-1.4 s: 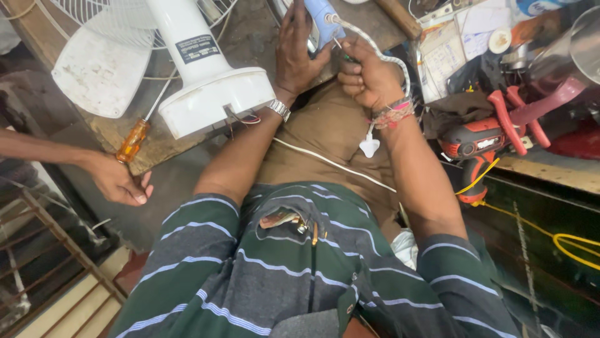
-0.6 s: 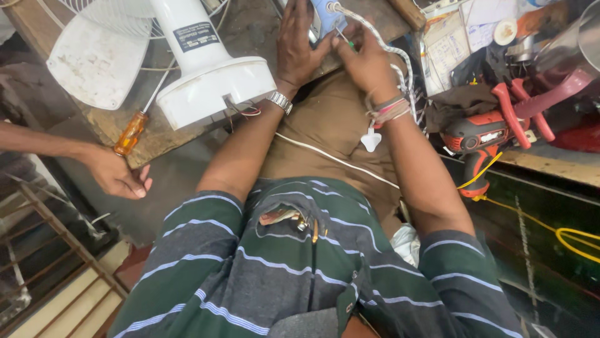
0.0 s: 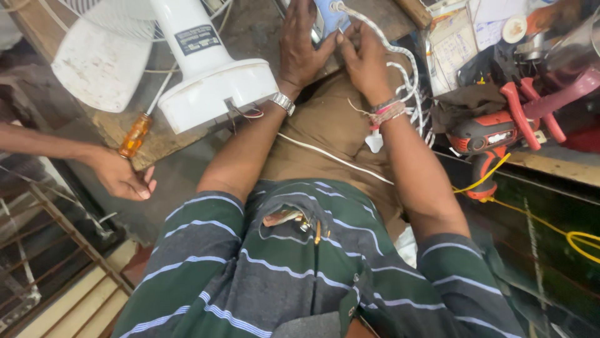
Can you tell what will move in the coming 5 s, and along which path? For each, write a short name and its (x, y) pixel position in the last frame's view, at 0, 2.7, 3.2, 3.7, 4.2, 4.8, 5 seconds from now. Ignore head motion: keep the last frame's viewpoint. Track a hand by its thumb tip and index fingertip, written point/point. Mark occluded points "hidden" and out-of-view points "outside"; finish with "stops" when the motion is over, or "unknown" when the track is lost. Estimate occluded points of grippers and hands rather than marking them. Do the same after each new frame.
blue and white clothes iron with cord: (328, 16) (356, 20) (343, 29) stops
round white dial knob: (514, 29) hidden hidden (335, 53) (332, 52) (337, 50) (337, 52)
left hand: (336, 32)/outside (342, 18)/outside (313, 37)/(313, 6) (325, 54)/(329, 50) (322, 50)/(326, 46) (331, 54)/(328, 55) (331, 54)/(328, 55)

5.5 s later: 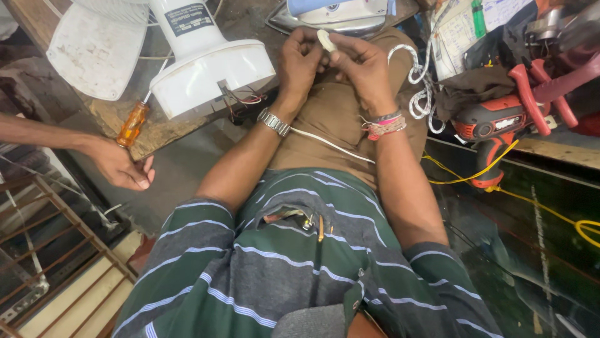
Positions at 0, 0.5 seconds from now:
round white dial knob: (326, 40) (347, 19)
left hand: (322, 42)/(322, 40) (301, 27)/(277, 11)
right hand: (334, 53)/(333, 38) (351, 34)/(355, 19)

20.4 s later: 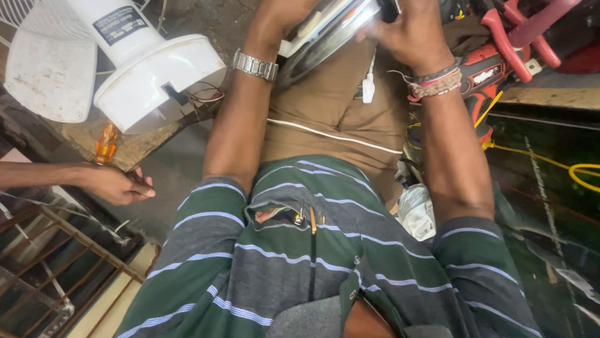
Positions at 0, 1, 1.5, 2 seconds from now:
blue and white clothes iron with cord: (330, 30) (290, 41) (305, 38) hidden
right hand: (358, 35)/(377, 1) (301, 63)/(307, 21) (329, 66)/(323, 24) (314, 141)/(322, 124)

